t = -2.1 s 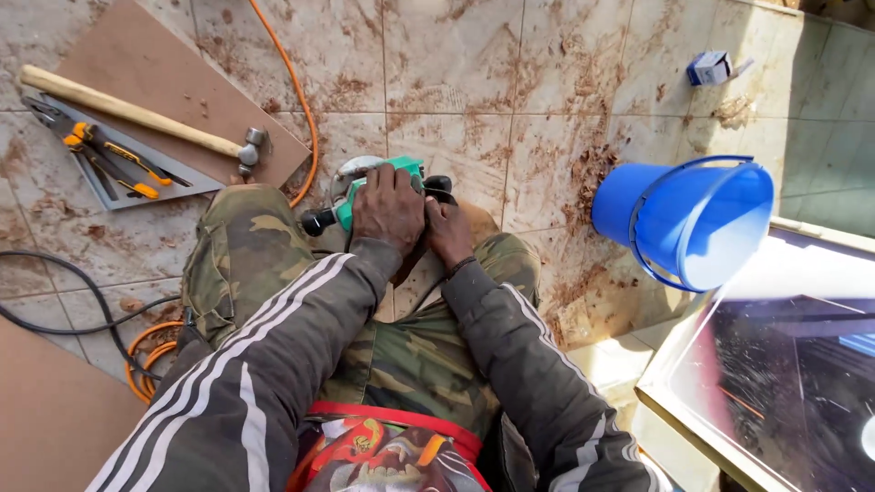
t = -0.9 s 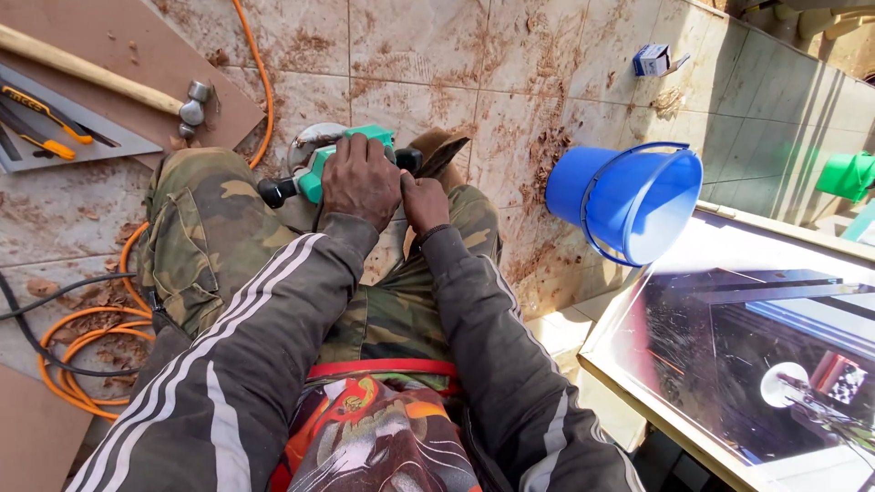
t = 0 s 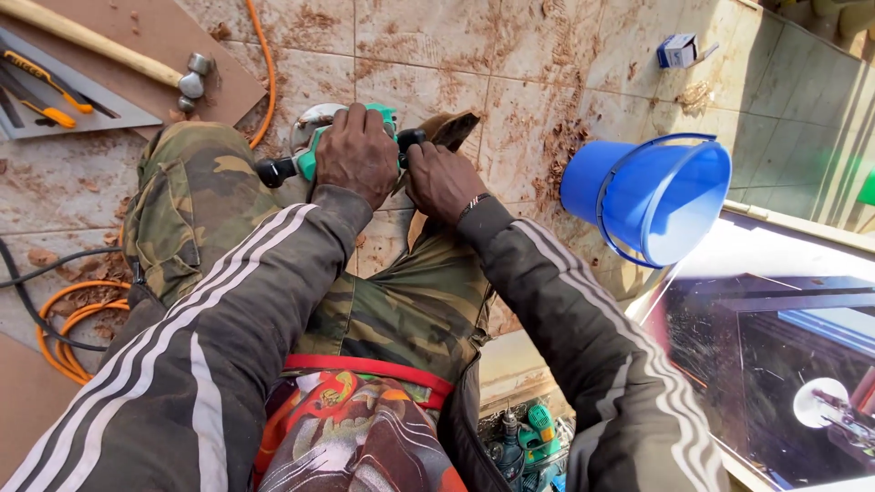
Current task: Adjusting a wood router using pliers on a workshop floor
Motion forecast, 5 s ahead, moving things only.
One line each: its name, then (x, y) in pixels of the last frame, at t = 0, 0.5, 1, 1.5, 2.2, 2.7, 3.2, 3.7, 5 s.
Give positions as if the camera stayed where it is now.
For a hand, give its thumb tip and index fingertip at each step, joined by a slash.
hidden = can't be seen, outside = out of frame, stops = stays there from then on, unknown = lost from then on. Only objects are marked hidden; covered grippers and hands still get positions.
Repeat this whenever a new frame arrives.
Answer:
green wood router: (344, 150) (331, 137) (336, 143) (348, 143) (377, 143) (391, 154) (399, 159) (421, 169) (388, 148)
left hand: (385, 136)/(376, 127) (377, 126)/(370, 118) (376, 127)/(372, 122) (383, 127)/(376, 121) (393, 129)/(388, 130) (398, 132)/(392, 133) (403, 137)/(399, 138) (428, 146)/(426, 145) (451, 155)/(452, 123)
right hand: (409, 162)/(421, 167) (409, 155)/(409, 139) (404, 157)/(401, 142) (407, 152)/(410, 143) (426, 152)/(419, 136) (415, 177)/(422, 155) (423, 173)/(427, 162) (435, 177)/(438, 165) (404, 151)/(411, 144)

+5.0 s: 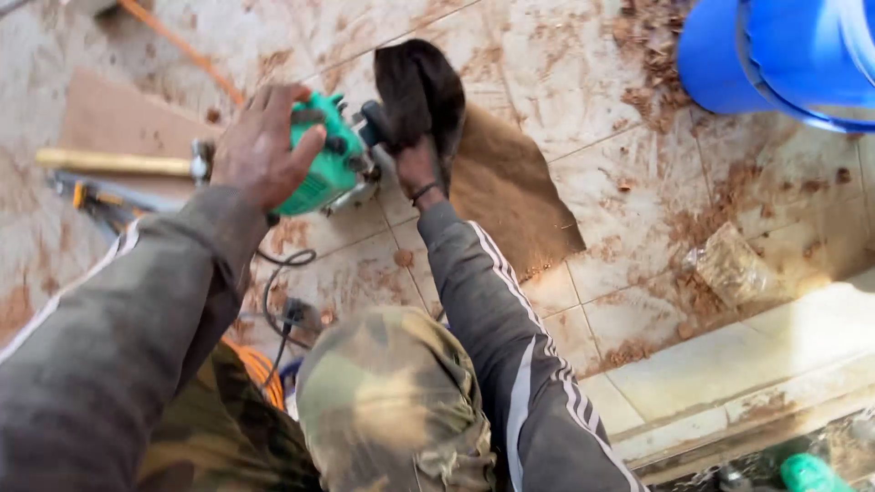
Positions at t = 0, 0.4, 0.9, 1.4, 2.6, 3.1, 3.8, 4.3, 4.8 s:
green wood router: (317, 157) (326, 156) (327, 157) (329, 165) (360, 169) (365, 179) (376, 183) (377, 180) (389, 176)
left hand: (314, 133)/(301, 95) (308, 133)/(300, 100) (309, 134)/(300, 99) (307, 147)/(304, 110) (368, 150)/(357, 137) (379, 161)/(364, 143) (385, 170)/(364, 153) (382, 168)/(360, 153) (399, 154)/(376, 136)
right hand: (385, 146)/(396, 134) (374, 95)/(357, 109) (363, 130)/(370, 125) (353, 105)/(366, 110) (371, 167)/(370, 145) (386, 171)/(383, 149) (394, 174)/(386, 157) (390, 170)/(390, 155) (400, 172)/(388, 154)

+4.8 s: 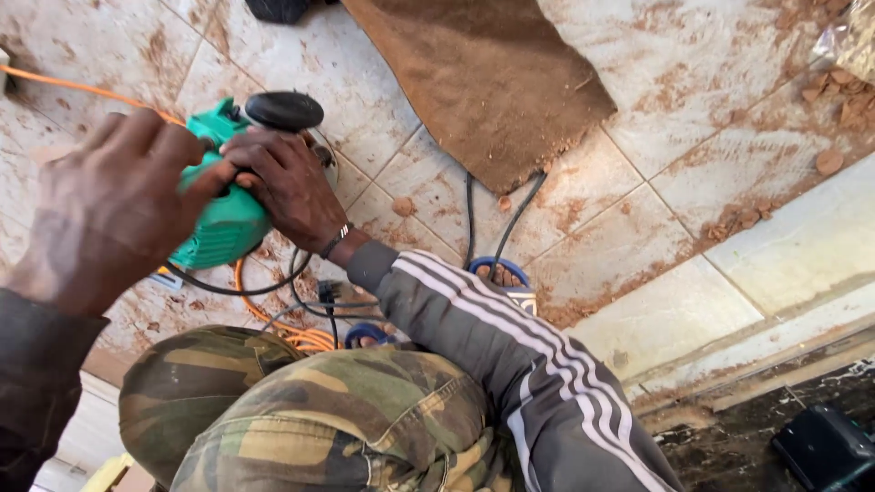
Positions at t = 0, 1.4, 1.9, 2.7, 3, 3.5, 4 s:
green wood router: (230, 191) (148, 206) (136, 227) (111, 275) (118, 274) (129, 251) (124, 234)
orange and black pliers: (133, 278) (133, 278) (133, 278) (133, 278) (133, 278) (133, 273) (209, 320)
left hand: (223, 160)/(171, 157) (107, 178)/(117, 177) (114, 199)/(104, 201) (22, 236)/(38, 240) (49, 296)/(36, 306) (140, 283)/(123, 297) (194, 350)/(180, 335)
right hand: (236, 182)/(223, 161) (180, 214)/(180, 175) (195, 224)/(165, 195) (183, 277)/(208, 250) (157, 288)/(196, 259) (180, 260)/(208, 245) (195, 407)/(182, 360)

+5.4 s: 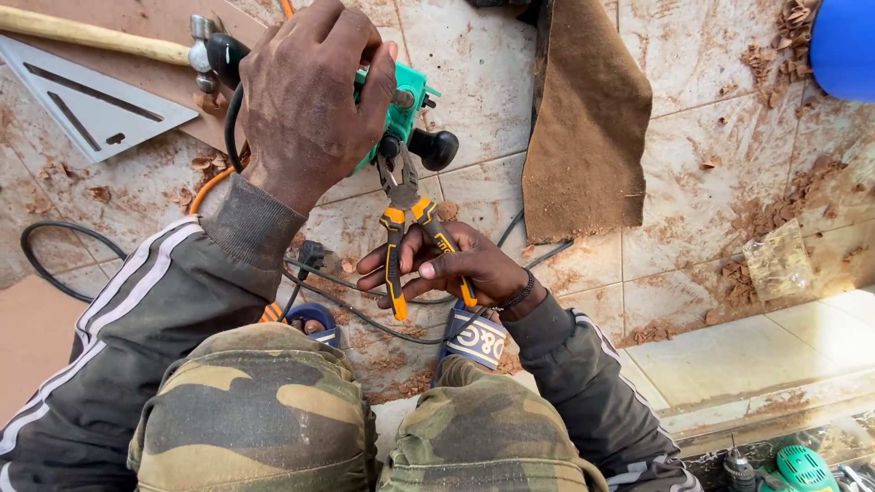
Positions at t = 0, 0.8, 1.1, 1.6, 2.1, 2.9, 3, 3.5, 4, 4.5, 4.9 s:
green wood router: (376, 112) (380, 106) (378, 102) (367, 79) (376, 100) (300, 92) (313, 83) (333, 82) (333, 68) (341, 67) (345, 72)
orange and black pliers: (413, 225) (431, 216) (457, 178) (492, 211) (554, 149) (526, 137) stops
left hand: (389, 44)/(369, 55) (391, 51)/(372, 57) (382, 45)/(369, 52) (399, 133)/(399, 115) (407, 149)/(395, 117) (340, 146)/(334, 120) (364, 129)/(344, 103) (369, 123)/(349, 91) (393, 108)/(380, 74) (400, 113)/(377, 90) (366, 120)/(376, 101)
right hand: (427, 277)/(414, 272) (449, 193)/(461, 243) (470, 151)/(499, 201) (496, 244)/(471, 233) (551, 187)/(569, 174) (394, 197)/(395, 174) (379, 168)/(384, 135) (378, 147)/(386, 100) (372, 161)/(390, 105) stops

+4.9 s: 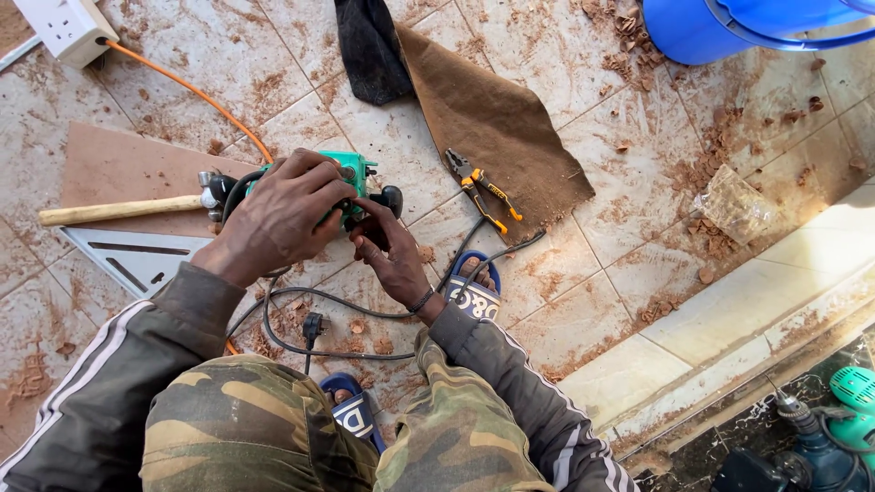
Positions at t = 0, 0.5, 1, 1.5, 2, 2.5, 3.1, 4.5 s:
left hand: (341, 210)/(343, 197) (327, 169)/(323, 152) (311, 156)/(312, 147) (310, 153)/(306, 139) (324, 163)/(313, 141) (309, 154)/(296, 137) (297, 142)/(295, 133) (299, 161)/(300, 153)
right hand: (359, 236)/(359, 198) (371, 235)/(373, 182) (376, 229)/(374, 179) (351, 239)/(358, 176) (359, 247)/(357, 182) (386, 233)/(381, 194) (380, 227)/(381, 184) (341, 242)/(340, 180)

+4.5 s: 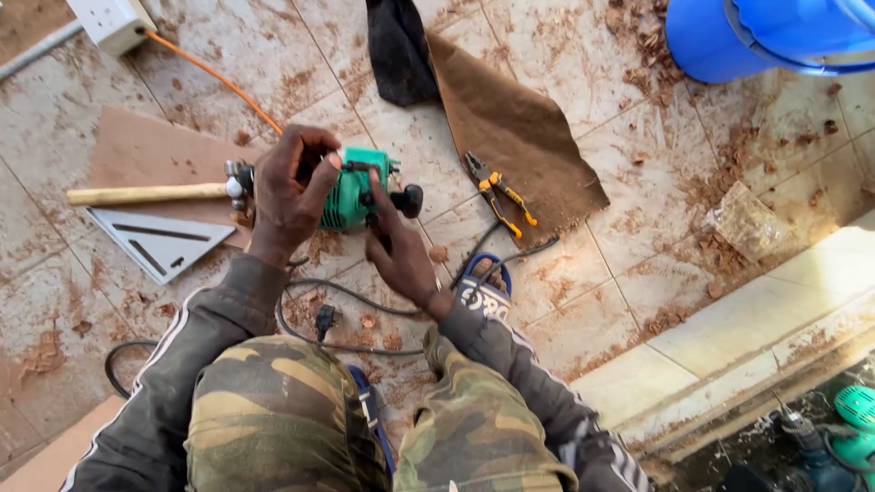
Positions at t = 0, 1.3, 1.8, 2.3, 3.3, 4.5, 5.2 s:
left hand: (335, 158)/(335, 151) (328, 158)/(335, 153) (323, 162)/(333, 157) (321, 165)/(328, 159) (323, 169)/(333, 166) (323, 168)/(331, 165) (334, 172)/(339, 168)
right hand: (368, 238)/(371, 178) (396, 231)/(389, 194) (377, 236)/(376, 192) (378, 223)/(390, 169) (354, 222)/(347, 182) (353, 218)/(362, 183) (363, 214)/(362, 199)

